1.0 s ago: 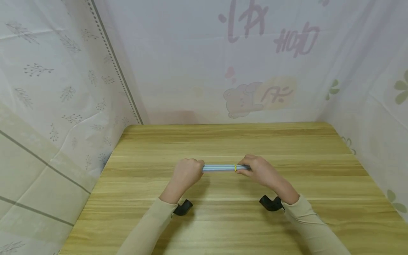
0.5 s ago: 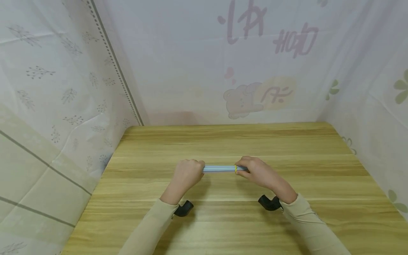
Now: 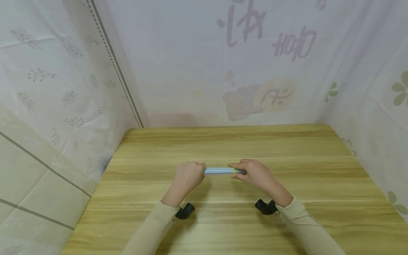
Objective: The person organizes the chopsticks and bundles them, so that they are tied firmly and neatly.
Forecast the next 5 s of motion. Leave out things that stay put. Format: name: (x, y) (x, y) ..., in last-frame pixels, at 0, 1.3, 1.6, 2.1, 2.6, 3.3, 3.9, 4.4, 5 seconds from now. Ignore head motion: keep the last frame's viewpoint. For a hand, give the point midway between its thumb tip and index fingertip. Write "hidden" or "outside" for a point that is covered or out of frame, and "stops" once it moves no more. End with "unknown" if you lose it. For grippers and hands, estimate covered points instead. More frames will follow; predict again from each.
yellow rubber band: (234, 171) (232, 171) (232, 171) (231, 171) (229, 173) stops
right hand: (225, 173) (230, 175) (227, 175) (223, 174) (218, 174) (223, 175) (222, 175) (217, 174) (215, 174)

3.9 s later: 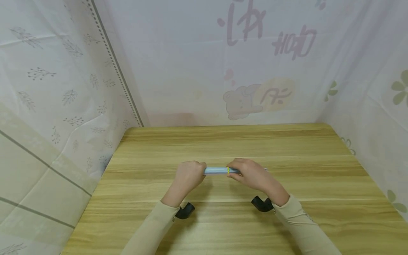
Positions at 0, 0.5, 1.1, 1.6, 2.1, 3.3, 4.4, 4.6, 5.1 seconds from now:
bundle of light blue chopsticks: (224, 170) (225, 171) (225, 171) (225, 170) (225, 170) (225, 172) (221, 176) (221, 178) (221, 182)
yellow rubber band: (228, 170) (227, 171) (226, 171) (225, 170) (225, 171) (228, 172) (221, 176) (221, 178) (221, 182)
left hand: (196, 173) (197, 173) (199, 174) (197, 173) (199, 173) (201, 176) (196, 179) (196, 180) (197, 185)
right hand: (222, 174) (218, 172) (215, 173) (224, 174) (224, 174) (227, 176) (237, 181) (238, 183) (238, 186)

